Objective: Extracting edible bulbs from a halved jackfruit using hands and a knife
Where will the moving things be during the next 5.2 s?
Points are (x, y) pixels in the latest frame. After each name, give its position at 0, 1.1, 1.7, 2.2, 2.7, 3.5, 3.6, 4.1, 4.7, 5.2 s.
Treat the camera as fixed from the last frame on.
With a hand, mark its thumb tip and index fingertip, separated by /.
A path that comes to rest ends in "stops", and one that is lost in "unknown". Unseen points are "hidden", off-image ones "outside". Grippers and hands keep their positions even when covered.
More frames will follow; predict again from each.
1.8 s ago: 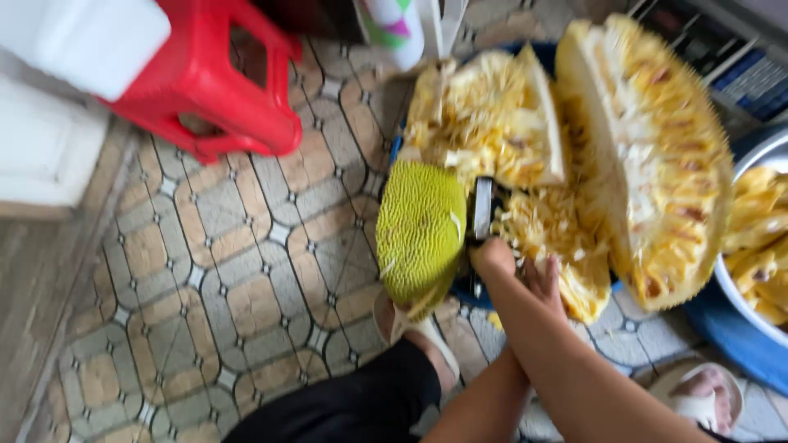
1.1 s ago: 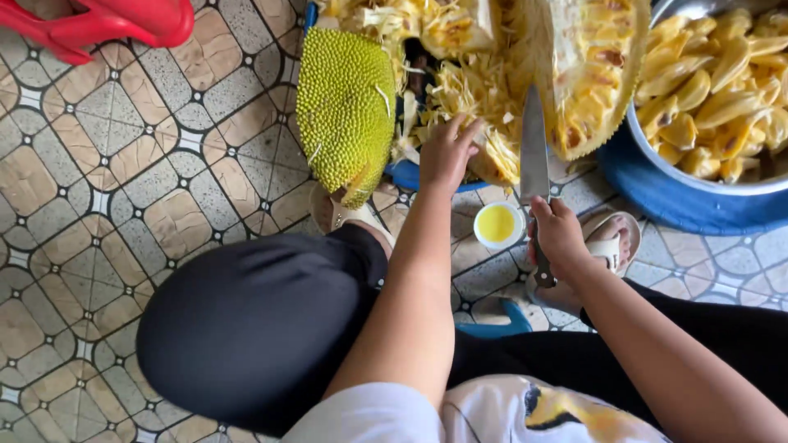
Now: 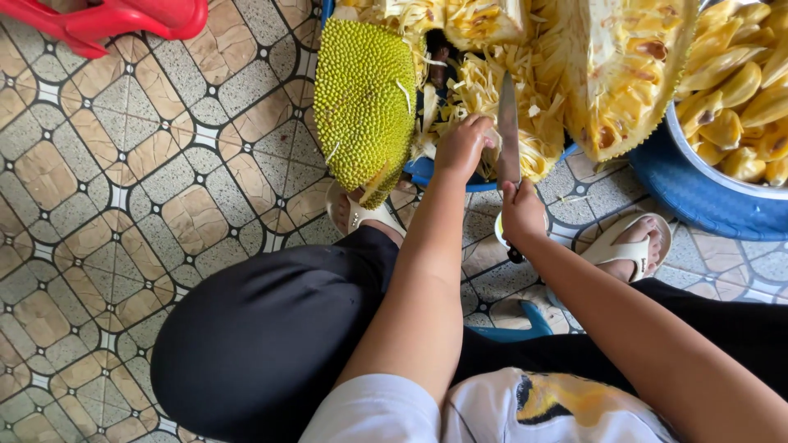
black-handled kitchen knife: (508, 166) (488, 184) (466, 141) (453, 114) (448, 121) stops
small fibrous jackfruit section: (505, 108) (518, 124) (520, 124) (520, 124) (518, 117) (515, 118) (515, 117) (507, 109) (513, 119) (518, 115)
left hand: (493, 142)/(489, 128) (490, 147)/(479, 129) (462, 125)/(459, 118) (444, 127)/(445, 98) (449, 114)/(449, 94) (472, 140)/(477, 131) (475, 136)/(485, 125) (483, 120)/(487, 124) (489, 135)/(493, 118) (511, 135)/(506, 148)
right hand: (509, 181)/(514, 199) (484, 200)/(489, 216) (469, 182)/(481, 175) (456, 180)/(455, 148) (487, 170)/(481, 168) (738, 80)/(769, 61) (775, 94)/outside (485, 151)/(492, 127) (525, 167)/(530, 155) (519, 171)/(534, 155)

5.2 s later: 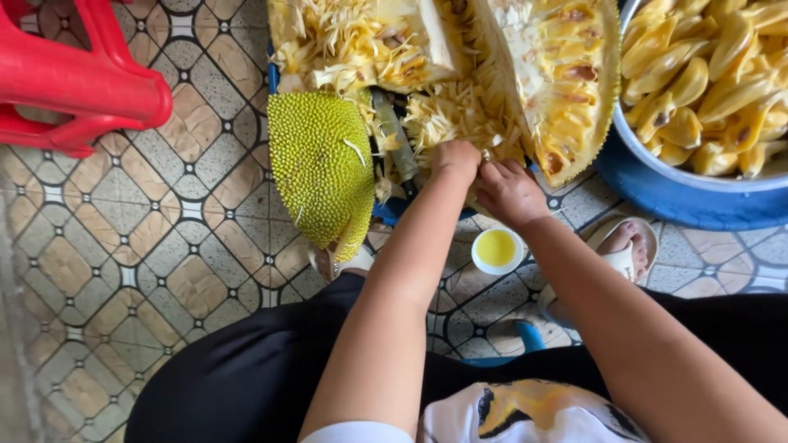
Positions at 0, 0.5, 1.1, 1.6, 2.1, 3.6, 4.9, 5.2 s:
small fibrous jackfruit section: (465, 135) (474, 146) (466, 143) (466, 134) (469, 134) (471, 136) (464, 151) (451, 144)
left hand: (466, 153)/(466, 164) (434, 92)/(426, 97) (446, 165)/(441, 166) (439, 172)/(438, 178) (444, 175)/(441, 178) (445, 166)/(439, 175) (440, 161)/(448, 153) (458, 169)/(464, 158)
right hand: (474, 191)/(483, 175) (468, 142)/(475, 143) (713, 42)/(721, 53) (471, 181)/(473, 173) (476, 177)/(473, 167) (474, 184)/(469, 164) (689, 56)/(688, 48) (475, 167)/(471, 150)

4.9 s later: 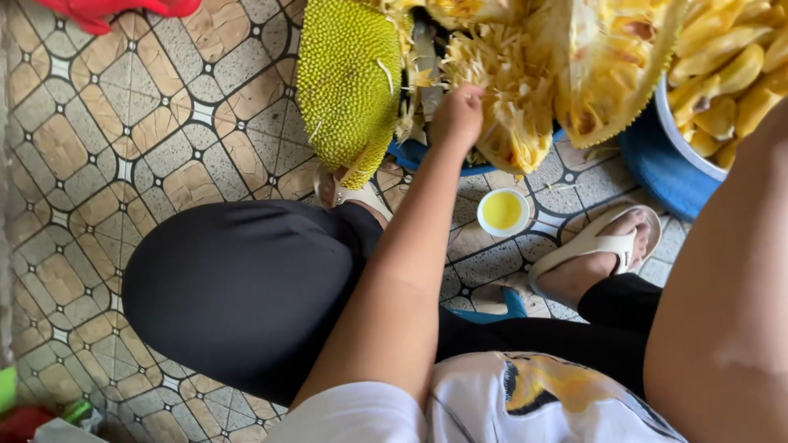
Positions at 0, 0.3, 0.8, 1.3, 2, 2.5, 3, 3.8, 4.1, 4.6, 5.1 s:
small fibrous jackfruit section: (500, 98) (485, 92) (489, 89) (490, 94) stops
left hand: (474, 102)/(483, 97) (488, 120)/(496, 111) (495, 111)/(493, 123) (454, 108)/(451, 93) (485, 116)/(495, 108) (480, 128)/(498, 112) (501, 121)/(497, 128) (482, 141)/(487, 134) (483, 141)/(486, 131) (504, 123)/(513, 113) (505, 142)/(503, 152)
right hand: (756, 34)/(758, 25) (505, 121)/(506, 100) (501, 165)/(507, 136) (503, 161)/(512, 135) (781, 45)/outside (504, 147)/(510, 121) (508, 162)/(514, 131) (527, 163)/(532, 146) (523, 157)/(526, 138) (523, 144)/(525, 125) (522, 139)/(521, 124)

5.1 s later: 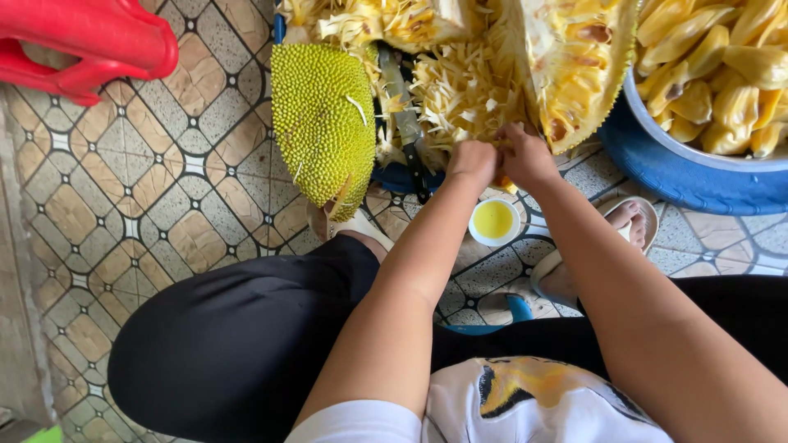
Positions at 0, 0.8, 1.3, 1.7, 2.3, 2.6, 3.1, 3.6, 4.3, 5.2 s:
yellow jackfruit bulb: hidden (470, 144) (452, 139) (537, 98) hidden hidden hidden hidden hidden hidden
yellow jackfruit bulb: hidden hidden hidden hidden hidden hidden (485, 165) (479, 156) (509, 155) hidden
left hand: (485, 156)/(486, 165) (482, 177)/(472, 171) (455, 124)/(451, 135) (537, 102)/(509, 78) (506, 149)/(498, 158) (494, 171)/(486, 172) (471, 147)/(478, 154) (472, 161)/(478, 148) (465, 156)/(471, 135) (462, 151)/(454, 132)
right hand: (501, 151)/(498, 136) (501, 171)/(500, 138) (485, 123)/(488, 116) (555, 80)/(545, 75) (557, 90)/(547, 80) (504, 165)/(500, 159) (487, 187)/(496, 167) (487, 181)/(481, 176) (503, 168)/(500, 157) (758, 17)/(739, 39)

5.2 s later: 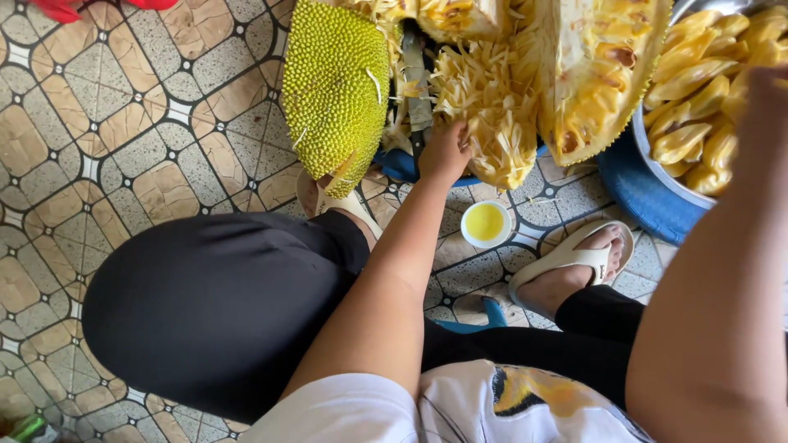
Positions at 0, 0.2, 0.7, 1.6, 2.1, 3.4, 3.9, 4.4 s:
small fibrous jackfruit section: (486, 113) (489, 112) (501, 109) (503, 112) (502, 108) (496, 115) stops
yellow jackfruit bulb: hidden hidden hidden hidden hidden (628, 105) (541, 62) (520, 52)
left hand: (472, 148)/(467, 127) (486, 154)/(483, 130) (508, 149)/(489, 152) (499, 114)/(497, 127) (471, 137)/(482, 139) (621, 96)/(632, 108) (535, 79)/(544, 63) (519, 66)/(522, 51)
right hand: (767, 71)/(743, 89) (509, 133)/(509, 129) (498, 172)/(498, 154) (458, 167)/(477, 147) (471, 160)/(471, 160) (658, 60)/(650, 81) (666, 27)/(644, 42) (614, 102)/(604, 68)

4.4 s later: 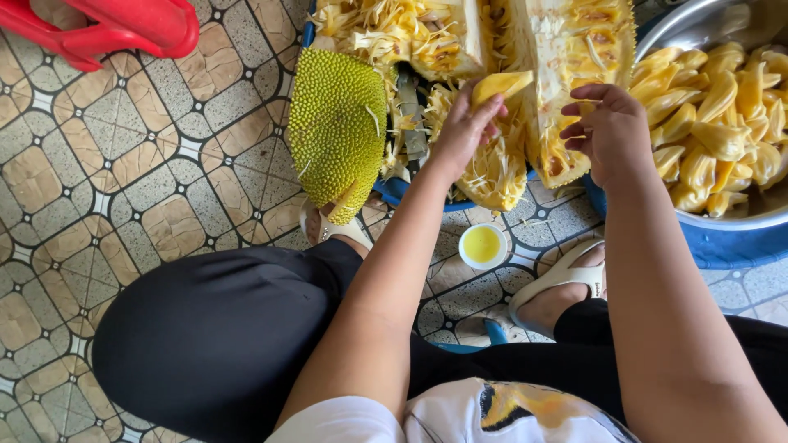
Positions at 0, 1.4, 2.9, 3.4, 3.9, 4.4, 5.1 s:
small fibrous jackfruit section: (483, 148) (473, 135) (480, 136) (479, 134) (485, 132) (480, 132) (475, 138)
left hand: (499, 98)/(502, 85) (506, 165)/(490, 165) (478, 171)/(475, 166) (507, 173)/(490, 168) (469, 158)/(469, 166) (483, 177)/(495, 157) (511, 176)/(502, 181)
right hand: (587, 127)/(575, 98) (681, 122)/(668, 116) (489, 194)/(482, 183) (495, 202)/(496, 188) (484, 197)/(482, 189) (488, 196)/(481, 184) (507, 209)/(519, 198)

